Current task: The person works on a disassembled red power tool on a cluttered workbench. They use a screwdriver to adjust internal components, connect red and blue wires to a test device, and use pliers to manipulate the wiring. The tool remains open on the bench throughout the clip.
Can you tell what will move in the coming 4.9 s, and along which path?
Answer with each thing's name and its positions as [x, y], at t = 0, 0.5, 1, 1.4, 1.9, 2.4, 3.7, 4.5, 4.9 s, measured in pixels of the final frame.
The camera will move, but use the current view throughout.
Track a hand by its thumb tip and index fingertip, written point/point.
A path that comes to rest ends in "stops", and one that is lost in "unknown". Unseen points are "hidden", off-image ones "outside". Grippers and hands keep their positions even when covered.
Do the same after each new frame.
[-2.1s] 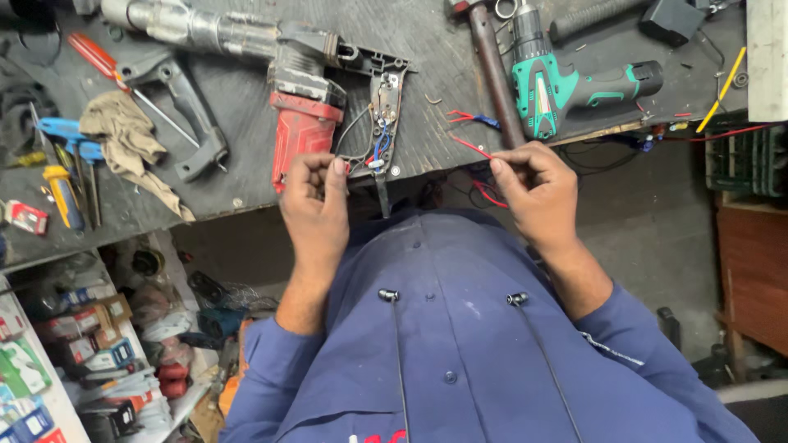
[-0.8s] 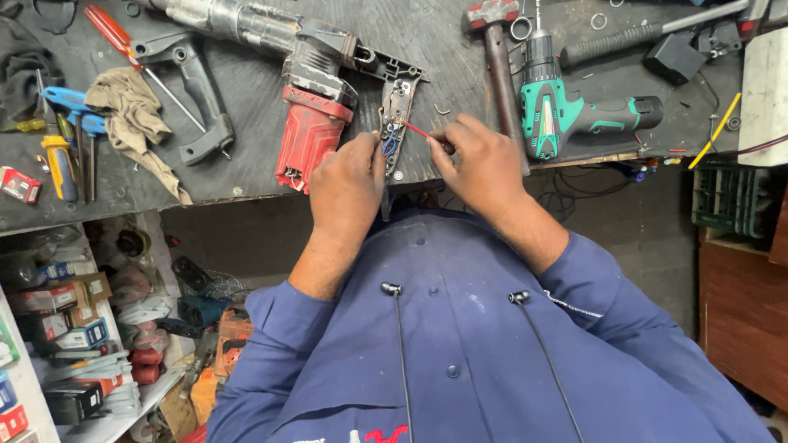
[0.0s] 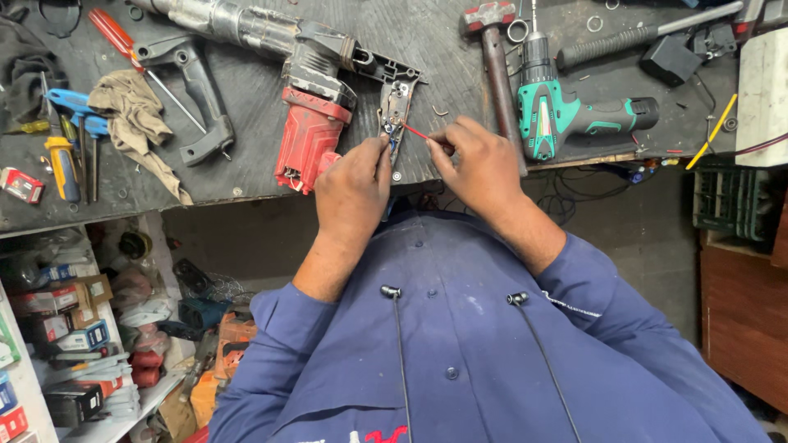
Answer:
red test lead with probe: [421, 134] [422, 137] [422, 140] [502, 149] [473, 154] [469, 159] [470, 141] stops
left hand: [388, 150]/[383, 143] [382, 148]/[375, 144] [381, 147]/[373, 148] [382, 151]/[372, 161] [387, 153]/[377, 160] [388, 154]/[376, 161] [383, 150]/[374, 156] [385, 150]/[377, 153] [389, 156]/[384, 146]
right hand: [430, 145]/[437, 143] [430, 149]/[438, 147] [434, 148]/[439, 145] [511, 155]/[517, 153] [482, 164]/[487, 159] [477, 169]/[483, 165] [475, 148]/[481, 146] stops

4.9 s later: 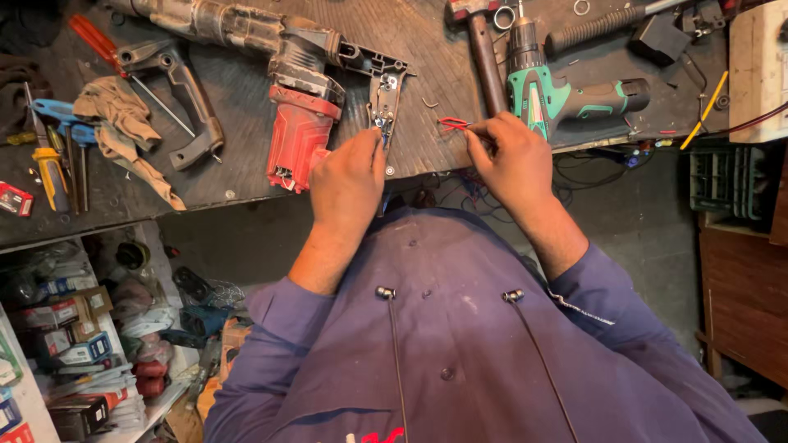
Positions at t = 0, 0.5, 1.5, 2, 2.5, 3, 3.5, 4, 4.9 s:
left hand: [382, 145]/[376, 135] [383, 146]/[376, 136] [384, 144]/[375, 139] [383, 144]/[376, 140] [383, 144]/[375, 141] [384, 144]/[377, 140] [377, 142]/[373, 141] [367, 135]/[366, 134] [375, 144]/[369, 146]

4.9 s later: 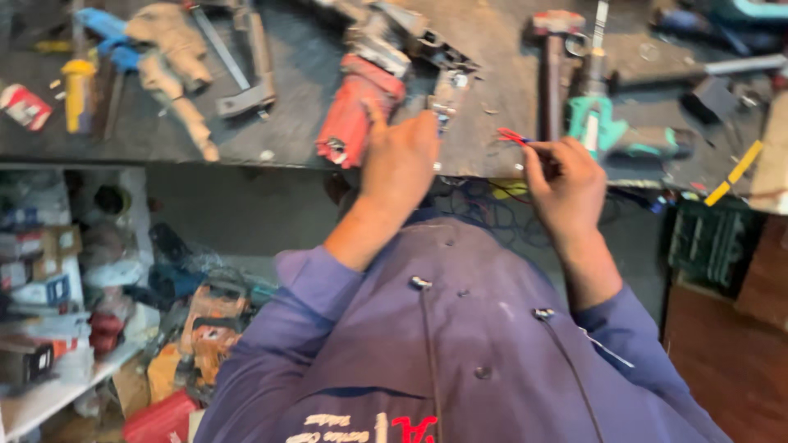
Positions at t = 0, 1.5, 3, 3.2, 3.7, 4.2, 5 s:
red test lead with probe: [517, 140] [514, 162] [540, 142] [543, 169] [500, 176] [445, 159] [377, 190]
black test probe: hidden hidden hidden hidden hidden [434, 148] [354, 183]
left hand: [435, 133]/[428, 134] [431, 133]/[423, 137] [439, 143]/[433, 140] [459, 179]/[453, 181] [495, 192]/[497, 197] [448, 172]/[442, 171] [394, 200]/[381, 194]
right hand: [527, 151]/[533, 150] [524, 168]/[527, 166] [553, 154]/[557, 157] [556, 185]/[554, 182] [497, 212]/[495, 204] [514, 207]/[516, 196] [534, 198]/[536, 188]

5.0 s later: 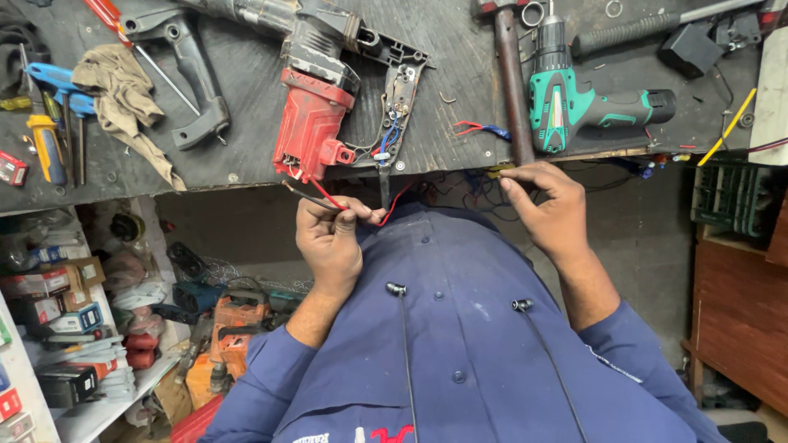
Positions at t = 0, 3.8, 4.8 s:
red test lead with probe: [332, 201] [317, 208] [111, 358]
left hand: [350, 209]/[340, 203] [325, 227]/[335, 218] outside

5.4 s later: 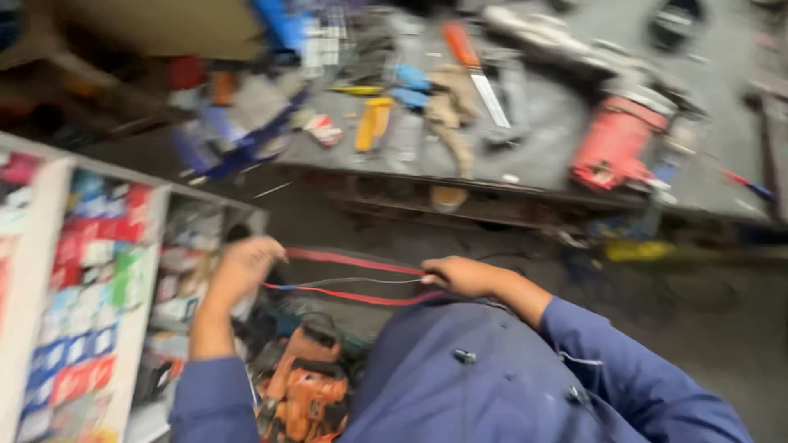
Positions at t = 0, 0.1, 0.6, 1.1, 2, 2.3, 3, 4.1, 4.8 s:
red test lead with probe: [345, 261] [277, 222] [284, 151] hidden hidden [274, 139] stops
blue twisted wire with red ends: [749, 186] [749, 186] [749, 186] [749, 186] [728, 264] [714, 252] [615, 223] [613, 229] [688, 231]
left hand: [277, 242]/[284, 246] [143, 183]/[156, 188] [207, 85]/[202, 76] [387, 285]/[383, 286] [744, 249]/[749, 218] [760, 235]/[753, 216] [626, 205]/[610, 200] [610, 188]/[606, 180] [680, 197]/[671, 191]
right hand: [419, 280]/[422, 278] [401, 252]/[407, 253] [429, 269]/[421, 246] [599, 328]/[611, 318] outside/[773, 230] [764, 218]/[752, 217] [658, 238]/[660, 233] [654, 261]/[653, 257] [732, 241]/[725, 236]

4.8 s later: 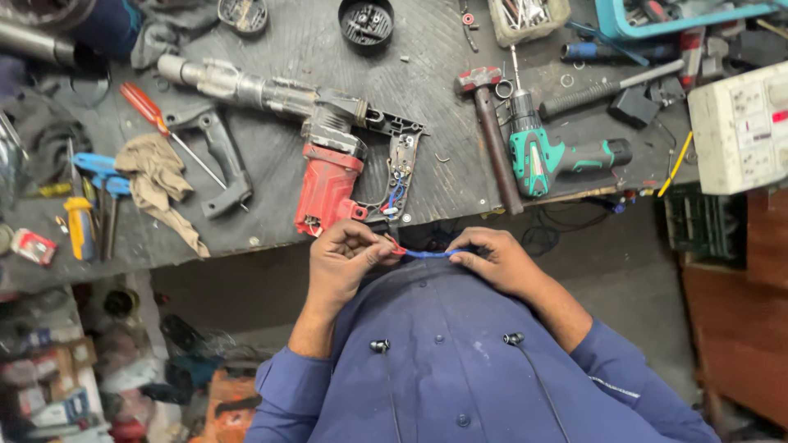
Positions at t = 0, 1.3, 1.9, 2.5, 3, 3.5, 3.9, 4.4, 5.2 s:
blue twisted wire with red ends: [425, 253] [380, 259] [340, 281] [441, 195] [474, 145] [473, 145] [463, 145] stops
left hand: [379, 245]/[372, 238] [330, 252]/[329, 239] [285, 266]/[294, 255] [325, 247]/[335, 205] [404, 214]/[397, 193] [420, 233]/[394, 242] [398, 242]/[378, 244] [406, 203]/[386, 185] [206, 148]/[184, 157]
right hand: [454, 260]/[453, 252] [399, 271]/[402, 260] [358, 295]/[364, 284] [416, 247]/[413, 241] [459, 191]/[470, 177] [457, 184]/[460, 174] [456, 187]/[449, 175] [518, 181]/[530, 100] [516, 136]/[528, 84]

